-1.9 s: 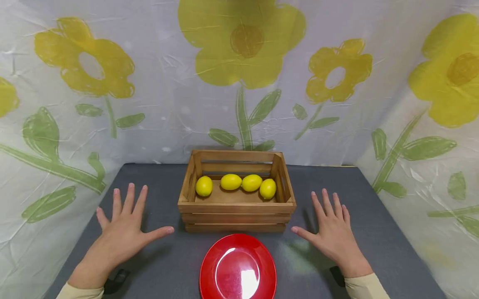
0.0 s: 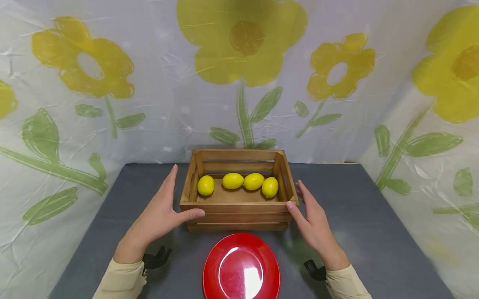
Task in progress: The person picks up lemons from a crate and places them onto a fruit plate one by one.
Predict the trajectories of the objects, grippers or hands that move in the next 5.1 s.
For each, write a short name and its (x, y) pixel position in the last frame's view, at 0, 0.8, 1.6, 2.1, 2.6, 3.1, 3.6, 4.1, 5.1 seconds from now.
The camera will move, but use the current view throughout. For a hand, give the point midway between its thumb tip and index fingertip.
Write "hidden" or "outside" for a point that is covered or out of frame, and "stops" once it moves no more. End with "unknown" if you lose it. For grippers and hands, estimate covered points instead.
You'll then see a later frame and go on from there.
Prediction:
right hand: (288, 191) (285, 191) (286, 187) (281, 164) (248, 152) (216, 160) (204, 175) (199, 183) (199, 185)

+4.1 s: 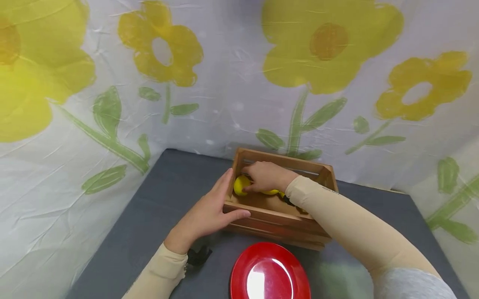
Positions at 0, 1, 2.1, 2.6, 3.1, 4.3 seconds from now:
yellow lemon: (242, 185) (242, 185) (242, 185) (242, 185) (244, 185) (292, 185)
right hand: (237, 182) (236, 185) (236, 185) (236, 185) (239, 185) (287, 187)

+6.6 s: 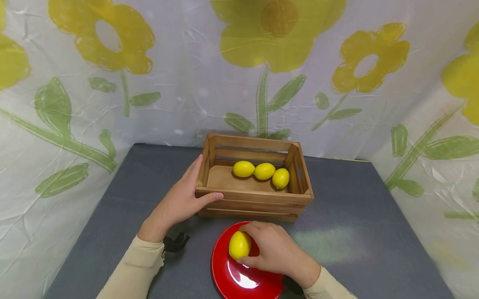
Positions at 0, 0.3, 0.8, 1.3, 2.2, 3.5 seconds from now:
right hand: (235, 247) (236, 248) (235, 246) (237, 239) (238, 173) (232, 161)

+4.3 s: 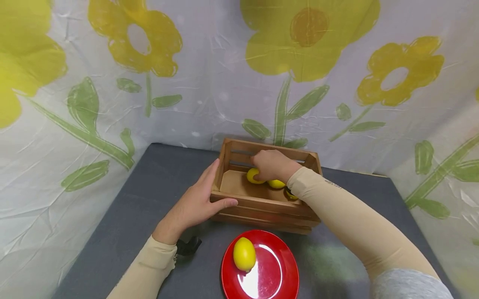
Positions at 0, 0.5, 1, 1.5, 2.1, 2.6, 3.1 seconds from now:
yellow lemon: (257, 176) (255, 176) (255, 176) (254, 176) (253, 179) (254, 176) (265, 164)
right hand: (250, 172) (251, 176) (252, 177) (252, 177) (252, 179) (252, 179) (259, 167)

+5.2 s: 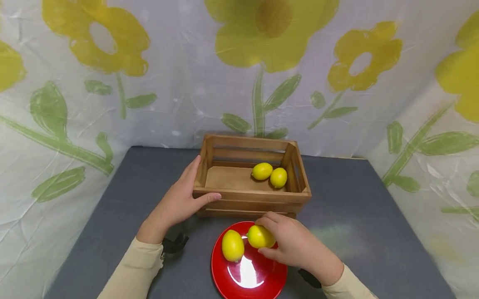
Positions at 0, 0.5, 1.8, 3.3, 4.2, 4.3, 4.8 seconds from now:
yellow lemon: (261, 237) (258, 237) (253, 236) stops
right hand: (253, 240) (250, 240) (248, 234) (250, 160) (245, 165) (246, 166) (249, 172)

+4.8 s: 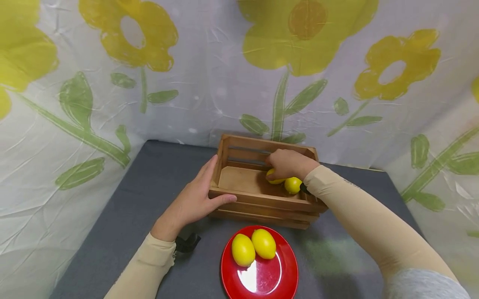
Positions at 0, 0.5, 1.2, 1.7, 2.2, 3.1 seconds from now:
right hand: (265, 175) (267, 177) (269, 176) (269, 177) (267, 177) (275, 171)

